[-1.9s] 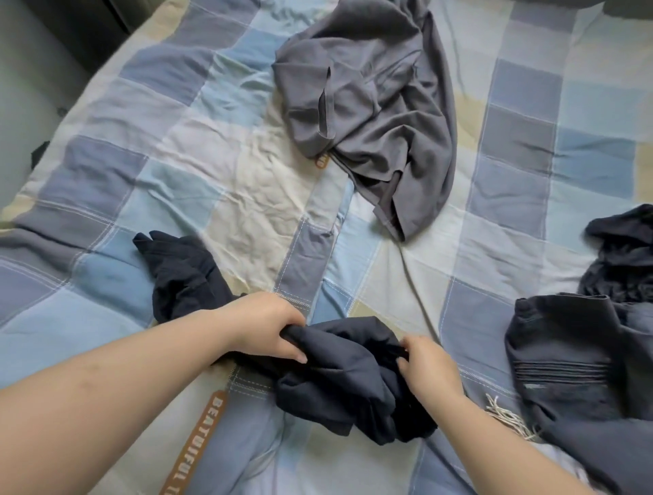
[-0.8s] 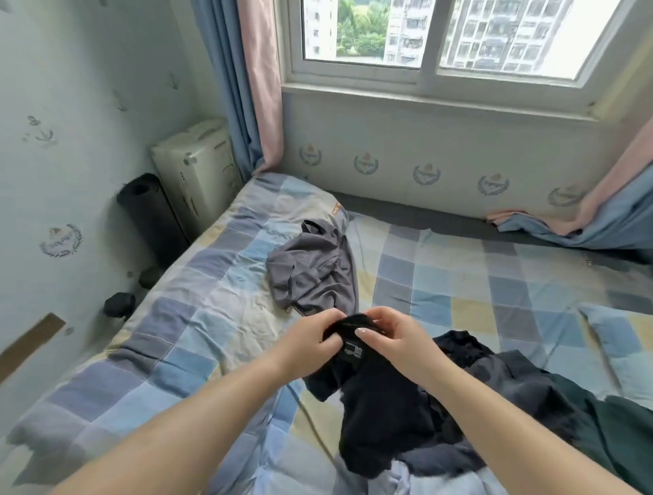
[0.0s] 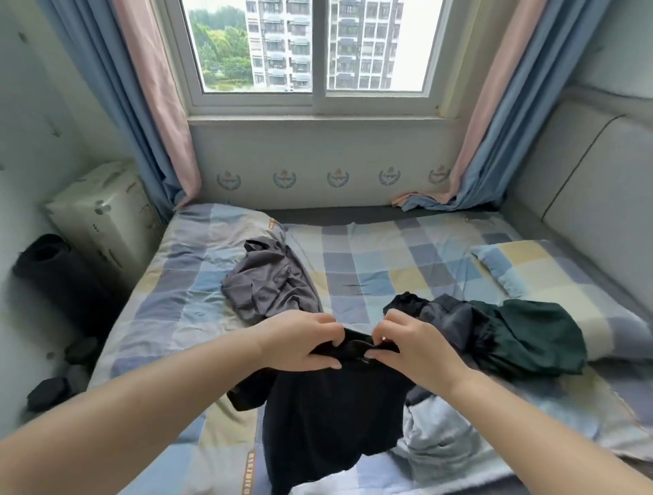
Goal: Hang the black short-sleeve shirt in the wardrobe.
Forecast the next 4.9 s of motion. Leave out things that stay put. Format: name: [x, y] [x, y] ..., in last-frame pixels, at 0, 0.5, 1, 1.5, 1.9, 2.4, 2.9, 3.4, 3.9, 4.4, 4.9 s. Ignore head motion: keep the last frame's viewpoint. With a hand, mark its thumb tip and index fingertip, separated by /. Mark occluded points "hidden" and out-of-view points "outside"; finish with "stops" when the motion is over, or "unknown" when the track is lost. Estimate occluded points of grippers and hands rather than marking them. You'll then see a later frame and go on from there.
black short-sleeve shirt: [332, 413] outside outside hidden hidden hidden hidden hidden hidden hidden hidden
left hand: [340, 361]/[336, 339] [417, 418]/[432, 410] outside unknown
right hand: [368, 353]/[379, 342] [477, 485]/[476, 472] unknown

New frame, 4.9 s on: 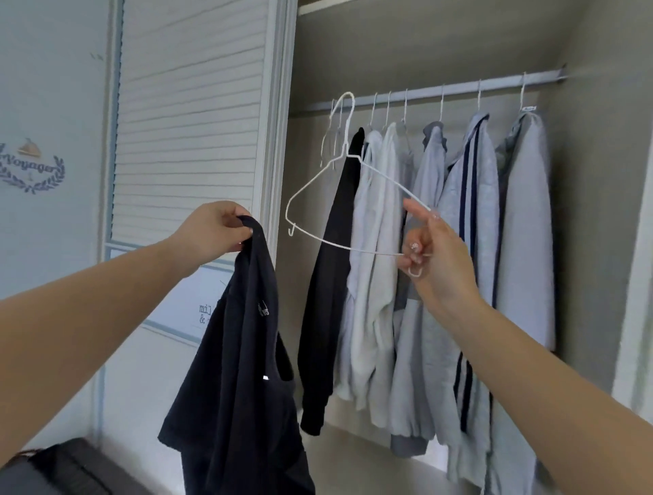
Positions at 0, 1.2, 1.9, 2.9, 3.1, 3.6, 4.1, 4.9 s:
black short-sleeve shirt: [243, 383] [198, 468] [199, 488] [216, 418] [213, 419] [208, 417] [251, 454] [326, 429]
white wire hanger: [352, 204] [358, 262] [357, 276] [301, 305] [298, 302] [283, 304] [274, 323] [383, 280]
left hand: [245, 233]/[254, 230] [208, 313]/[222, 314] [190, 346]/[204, 345] [256, 267]/[270, 261] [254, 267]/[266, 259] [236, 267]/[250, 259] [241, 310]/[260, 310] [270, 274]/[287, 270]
right hand: [427, 211]/[402, 202] [520, 241]/[496, 258] [512, 245]/[498, 266] [406, 308]/[389, 317] [370, 347]/[366, 317] [277, 463]/[297, 448] [345, 352]/[359, 365] [413, 332]/[423, 342]

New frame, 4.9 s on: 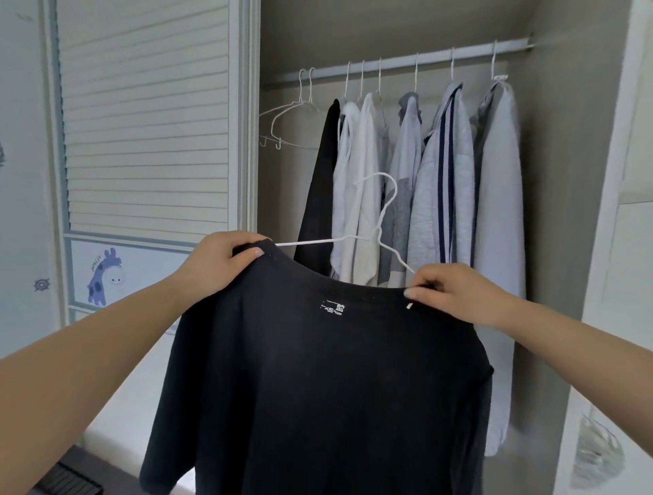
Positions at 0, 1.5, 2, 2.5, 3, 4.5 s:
black short-sleeve shirt: [326, 388] [309, 218] [302, 192] [329, 176] [336, 181] hidden
white wire hanger: [372, 245] [326, 119] [318, 100] [327, 90] [326, 106] hidden
right hand: [403, 292]/[412, 300] [310, 135]/[314, 144] [305, 106]/[299, 116] [328, 95]/[325, 100] [328, 109]/[327, 111] outside

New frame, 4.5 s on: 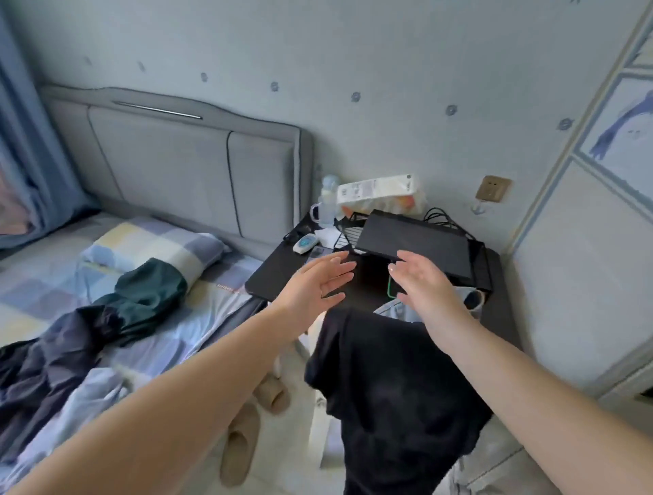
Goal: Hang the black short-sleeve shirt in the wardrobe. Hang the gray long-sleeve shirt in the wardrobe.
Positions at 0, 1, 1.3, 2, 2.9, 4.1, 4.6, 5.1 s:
left hand: [338, 260]/[347, 254] outside outside outside outside outside outside outside
right hand: [388, 264]/[392, 249] outside outside outside outside outside outside outside

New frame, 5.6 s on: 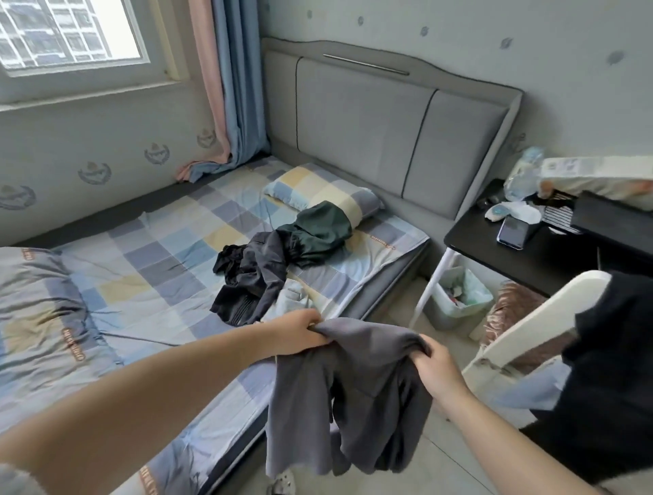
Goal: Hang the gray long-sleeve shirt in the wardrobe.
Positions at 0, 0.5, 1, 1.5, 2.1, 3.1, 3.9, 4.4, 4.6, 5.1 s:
gray long-sleeve shirt: [347, 393] outside outside outside hidden hidden hidden hidden hidden hidden
left hand: [329, 337]/[321, 338] [552, 330]/[579, 329] outside outside unknown
right hand: [409, 352]/[395, 346] [545, 388]/[538, 377] unknown

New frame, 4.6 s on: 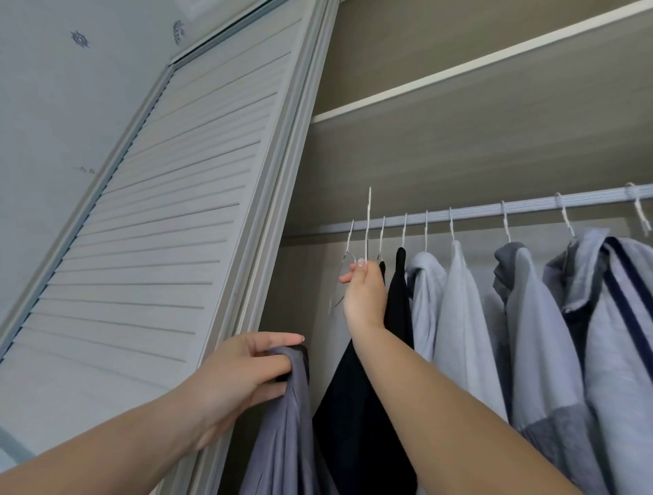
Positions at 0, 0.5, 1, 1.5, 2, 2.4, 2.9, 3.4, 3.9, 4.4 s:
gray long-sleeve shirt: [284, 434] outside hidden hidden hidden hidden hidden hidden hidden hidden
white wire hanger: [367, 250] [463, 314] hidden hidden hidden hidden hidden hidden hidden hidden
left hand: [289, 366]/[306, 344] [269, 419]/[282, 388] outside unknown
right hand: [366, 262]/[349, 267] [494, 350]/[460, 359] unknown

